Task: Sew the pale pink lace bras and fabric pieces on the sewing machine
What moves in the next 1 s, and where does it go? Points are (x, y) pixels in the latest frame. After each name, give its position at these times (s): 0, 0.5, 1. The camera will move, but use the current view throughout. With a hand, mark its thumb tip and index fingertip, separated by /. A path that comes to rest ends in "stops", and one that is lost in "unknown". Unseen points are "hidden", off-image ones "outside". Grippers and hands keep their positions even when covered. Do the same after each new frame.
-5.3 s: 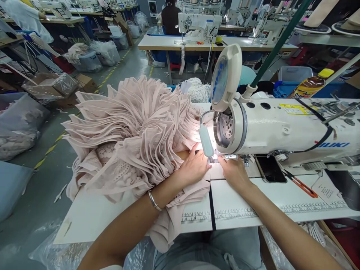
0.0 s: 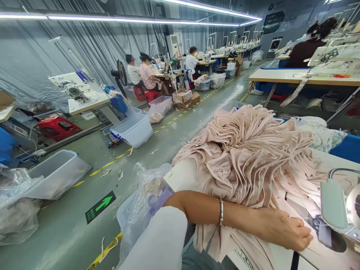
pale pink lace bra piece: (269, 244) (323, 258) (298, 250)
left hand: (300, 228)/(296, 234) (313, 245)/(295, 234) (300, 237)/(296, 235)

